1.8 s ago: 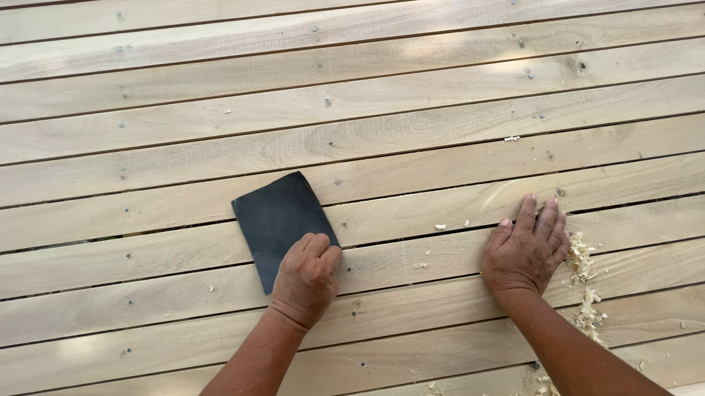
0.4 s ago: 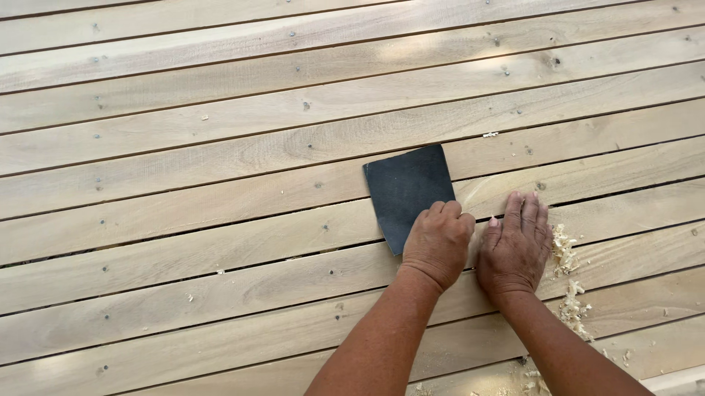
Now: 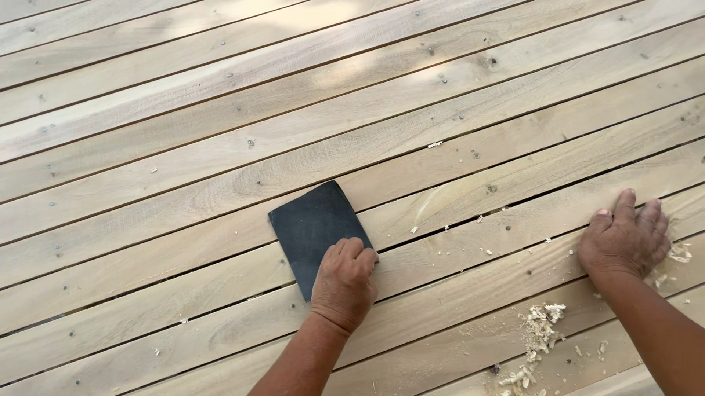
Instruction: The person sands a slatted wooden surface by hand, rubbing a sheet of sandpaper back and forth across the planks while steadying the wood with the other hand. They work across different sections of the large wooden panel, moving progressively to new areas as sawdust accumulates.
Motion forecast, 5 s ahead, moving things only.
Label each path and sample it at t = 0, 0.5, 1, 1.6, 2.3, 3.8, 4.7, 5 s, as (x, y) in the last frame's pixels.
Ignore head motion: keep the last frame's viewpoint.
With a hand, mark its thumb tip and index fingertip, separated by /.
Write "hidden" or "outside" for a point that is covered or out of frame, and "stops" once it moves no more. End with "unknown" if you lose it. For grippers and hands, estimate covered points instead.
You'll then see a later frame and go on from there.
dark gray sandpaper sheet: (321, 236) (422, 202) (447, 178) (440, 211) (479, 183) (468, 128) (454, 133) (546, 184)
left hand: (362, 269)/(369, 266) (461, 237)/(465, 222) (485, 220)/(490, 177) (478, 262)/(491, 215) (507, 224)/(516, 177) (520, 151)/(507, 107) (487, 165)/(485, 118) (591, 209)/(572, 171)
right hand: (596, 205)/(628, 181) (602, 210)/(636, 188) (595, 213)/(635, 191) (599, 209)/(638, 189) (596, 208)/(636, 189) (595, 210)/(637, 191) (592, 212)/(634, 193) (590, 213)/(630, 195)

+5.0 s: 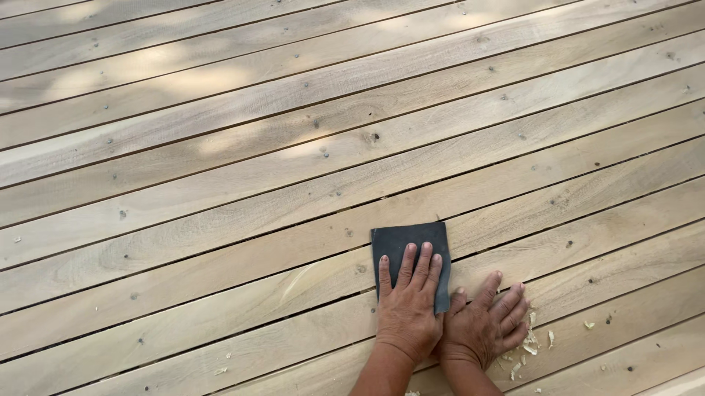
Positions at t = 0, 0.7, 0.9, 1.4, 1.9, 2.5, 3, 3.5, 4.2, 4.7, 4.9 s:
dark gray sandpaper sheet: (411, 267) (351, 339) outside outside (354, 385) (363, 360) outside outside (138, 395) outside outside
left hand: (446, 298)/(435, 256) (373, 379)/(372, 319) (198, 390)/(161, 366) outside/(219, 379) outside/(371, 361) (392, 389)/(374, 337) outside/(149, 391) outside/(164, 370) outside/(168, 367) outside/(168, 368) outside/(166, 366)
right hand: (463, 291)/(500, 276) (462, 287)/(501, 271) (463, 289)/(502, 271) (464, 286)/(504, 269) (463, 284)/(504, 268) (460, 282)/(504, 268) (517, 305)/(544, 287) outside outside outside outside

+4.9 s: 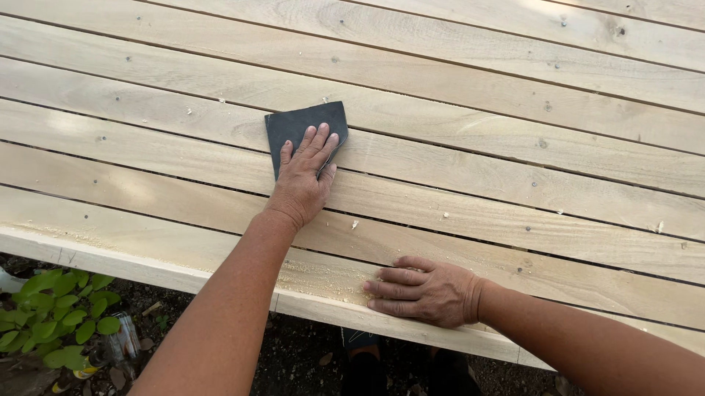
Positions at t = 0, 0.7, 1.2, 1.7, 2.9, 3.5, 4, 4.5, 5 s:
dark gray sandpaper sheet: (305, 141) (284, 201) (167, 241) (77, 309) (264, 176) (264, 184) (258, 204) (80, 265) (162, 207)
pile of pale wood shavings: (365, 290) (300, 286) (255, 283) hidden hidden hidden (224, 312) stops
left hand: (335, 163)/(339, 132) (310, 224)/(311, 186) (200, 273)/(178, 225) (122, 323)/(79, 293) (291, 208)/(279, 162) (288, 216)/(281, 171) (281, 232)/(266, 188) (123, 287)/(81, 249) (219, 208)/(166, 175)
right hand: (403, 312)/(371, 302) (324, 279)/(320, 275) (225, 286)/(223, 285) (149, 369)/(116, 326) (325, 298)/(303, 258) (377, 297)/(363, 286) (338, 275)/(321, 270) (172, 314)/(153, 290) (347, 232)/(346, 189)

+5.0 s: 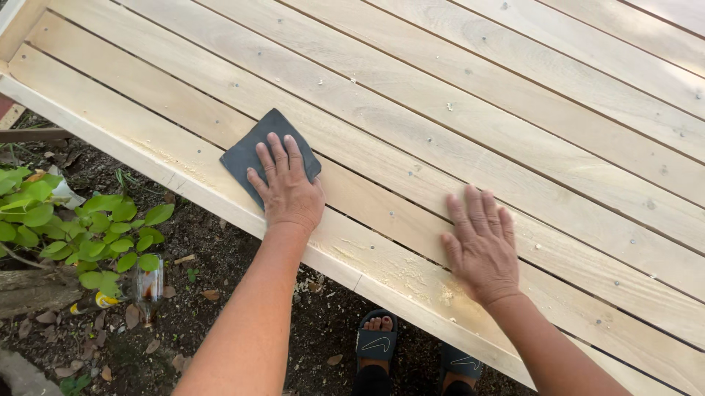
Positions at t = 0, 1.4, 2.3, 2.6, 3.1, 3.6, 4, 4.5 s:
dark gray sandpaper sheet: (271, 161) (511, 184) (520, 154) (518, 135) (486, 102) (557, 160) (687, 270) (654, 255)
left hand: (318, 178)/(286, 132) (539, 227)/(538, 171) (526, 197)/(555, 156) (549, 173)/(548, 117) (526, 130)/(520, 90) (569, 200)/(586, 160) (701, 310)/outside (682, 293)/(688, 241)
right hand: (446, 234)/(454, 193) (659, 267)/(696, 257) (658, 269)/(698, 257) (653, 269)/(697, 257) (652, 269)/(696, 258) outside outside outside

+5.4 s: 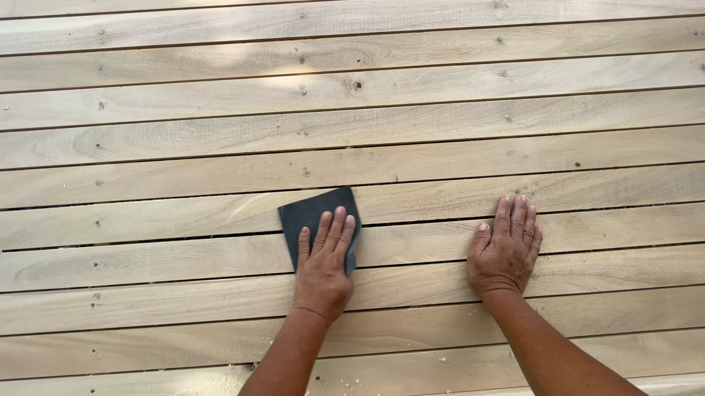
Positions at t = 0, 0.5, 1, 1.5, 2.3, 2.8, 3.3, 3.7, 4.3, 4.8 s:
dark gray sandpaper sheet: (319, 232) (397, 224) (413, 204) (352, 203) (426, 218) (453, 245) (376, 276) (248, 293) (200, 311) (227, 284)
left hand: (343, 265)/(350, 218) (413, 261)/(428, 214) (430, 233)/(433, 187) (388, 230)/(371, 182) (448, 247)/(450, 202) (478, 266)/(470, 218) (421, 289)/(386, 250) (293, 268)/(254, 249) (247, 279)/(206, 265) (275, 288)/(248, 251)
right hand: (484, 224)/(510, 195) (487, 224)/(510, 195) (486, 224)/(510, 195) (486, 224)/(510, 195) (485, 226)/(505, 196) (518, 237)/(517, 205) (499, 243)/(494, 212) (499, 243)/(496, 212) (494, 240)/(494, 211) (493, 240)/(494, 213)

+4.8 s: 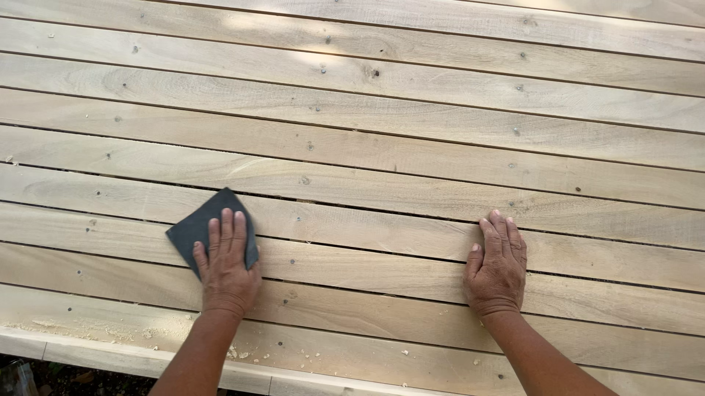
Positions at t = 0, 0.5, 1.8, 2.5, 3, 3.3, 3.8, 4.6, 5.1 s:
dark gray sandpaper sheet: (214, 235) (428, 255) (393, 208) (440, 182) (542, 194) (430, 177) (583, 203) (457, 173) (577, 226)
left hand: (258, 250)/(240, 209) (439, 286)/(454, 240) (428, 234)/(414, 188) (464, 216)/(468, 171) (562, 225)/(569, 179) (471, 181)/(448, 147) (599, 230)/(618, 188) (490, 190)/(479, 151) (597, 256)/(613, 216)
right hand: (478, 246)/(484, 219) (478, 245)/(485, 217) (481, 246)/(487, 213) (478, 247)/(501, 213) (622, 253)/(639, 225) (702, 242)/outside (694, 245)/outside (690, 240)/outside (683, 235)/outside

